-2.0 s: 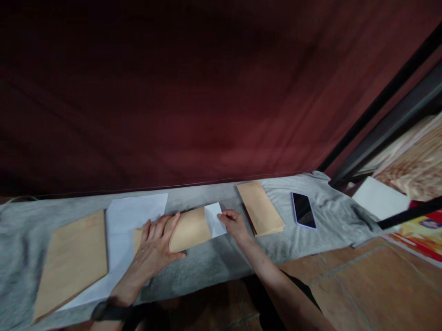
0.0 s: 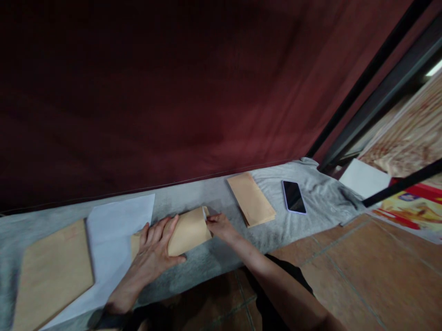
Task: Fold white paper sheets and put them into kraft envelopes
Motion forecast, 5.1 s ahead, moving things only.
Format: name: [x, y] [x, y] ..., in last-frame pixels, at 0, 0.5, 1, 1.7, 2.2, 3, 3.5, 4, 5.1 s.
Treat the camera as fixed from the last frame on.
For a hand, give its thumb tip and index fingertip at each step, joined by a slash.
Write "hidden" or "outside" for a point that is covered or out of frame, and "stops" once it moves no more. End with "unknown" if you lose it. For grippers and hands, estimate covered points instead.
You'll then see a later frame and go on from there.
kraft envelope: [178, 234] [178, 234] [179, 225] [180, 212] [187, 210] [186, 218] [187, 221] [188, 225] [189, 219]
left hand: [181, 252]/[177, 218] [181, 252]/[177, 218] [177, 235]/[154, 213] [187, 232]/[185, 227] unknown

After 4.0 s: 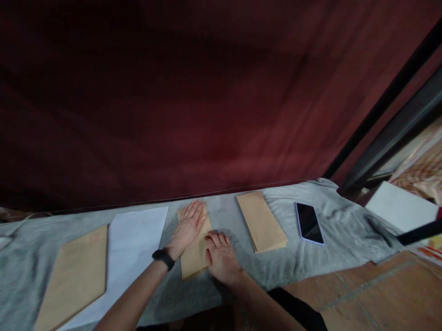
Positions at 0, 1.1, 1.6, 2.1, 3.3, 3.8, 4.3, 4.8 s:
kraft envelope: [196, 243] [198, 236] [198, 234] [198, 239] [194, 231] [194, 235] stops
left hand: [203, 220]/[203, 206] [205, 274]/[210, 252] [198, 261]/[200, 249] [190, 244]/[182, 231] [187, 246]/[186, 239] [198, 265]/[183, 233] [196, 267]/[189, 240] [193, 263]/[191, 248]
right hand: [207, 253]/[204, 242] [218, 248]/[208, 246] [215, 264]/[207, 248] [215, 243]/[213, 229] [209, 256]/[210, 227] [209, 262]/[206, 235] [210, 265]/[207, 239] [212, 268]/[205, 262]

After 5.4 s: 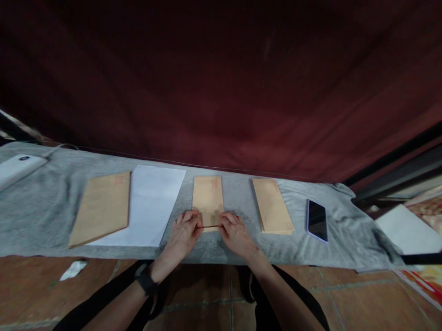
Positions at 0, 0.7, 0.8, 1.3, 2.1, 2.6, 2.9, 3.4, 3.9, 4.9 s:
left hand: [198, 229]/[200, 229] [198, 226]/[201, 221] [197, 226]/[201, 222] [195, 227]/[200, 225] [202, 233]/[210, 224] [205, 246]/[212, 229] [199, 249]/[205, 230] [218, 205]/[220, 194] [217, 192]/[217, 181] [201, 252]/[207, 232]
right hand: [221, 228]/[217, 226] [220, 227]/[218, 226] [220, 227]/[218, 226] [220, 227]/[216, 225] [220, 227]/[215, 225] [203, 240]/[201, 225] [205, 246]/[209, 227] [206, 248]/[208, 230] [206, 248]/[209, 229] [198, 238]/[198, 222]

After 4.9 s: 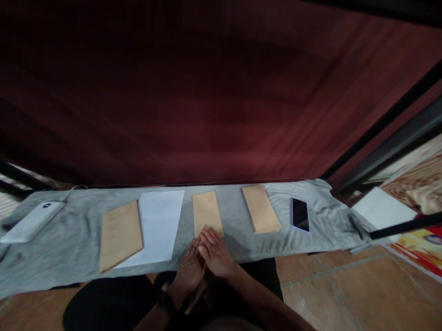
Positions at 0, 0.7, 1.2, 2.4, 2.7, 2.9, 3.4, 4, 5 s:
left hand: [207, 259]/[210, 241] [210, 258]/[211, 239] [211, 257]/[212, 239] [205, 248]/[205, 237] unknown
right hand: [202, 248]/[201, 235] [211, 217]/[210, 208] [201, 212]/[196, 206] [209, 262]/[208, 244] [210, 255]/[208, 240] [215, 243]/[212, 230] [224, 231]/[216, 236] [218, 258]/[216, 239] [217, 258]/[216, 241]

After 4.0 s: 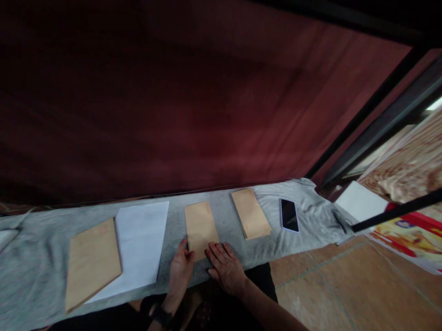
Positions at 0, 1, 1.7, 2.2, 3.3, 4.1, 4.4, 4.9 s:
left hand: [193, 250]/[189, 240] [212, 245]/[215, 229] [212, 277]/[215, 254] [212, 276]/[216, 253] [200, 282]/[206, 260] [212, 225]/[213, 212] [211, 217]/[212, 207] [212, 272]/[213, 249]
right hand: [208, 273]/[205, 252] [208, 272]/[205, 255] [202, 247]/[195, 239] [191, 220]/[187, 212] [213, 274]/[210, 251] [215, 275]/[211, 253] stops

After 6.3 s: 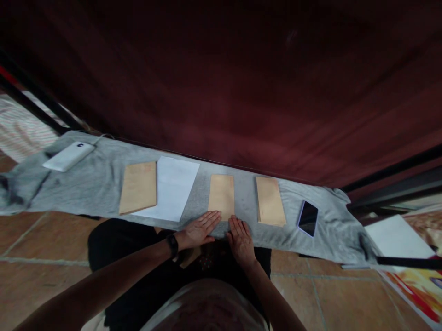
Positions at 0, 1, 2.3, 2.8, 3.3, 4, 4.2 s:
left hand: [214, 239]/[222, 220] [216, 220]/[224, 213] [213, 210]/[212, 216] [208, 210]/[207, 216] [213, 209]/[211, 217] [223, 218]/[220, 211] [219, 219]/[217, 210]
right hand: [229, 233]/[229, 220] [231, 214]/[230, 213] [219, 228]/[220, 214] [225, 228]/[224, 216] [223, 221]/[218, 207] [228, 224]/[223, 229] [227, 224]/[224, 215]

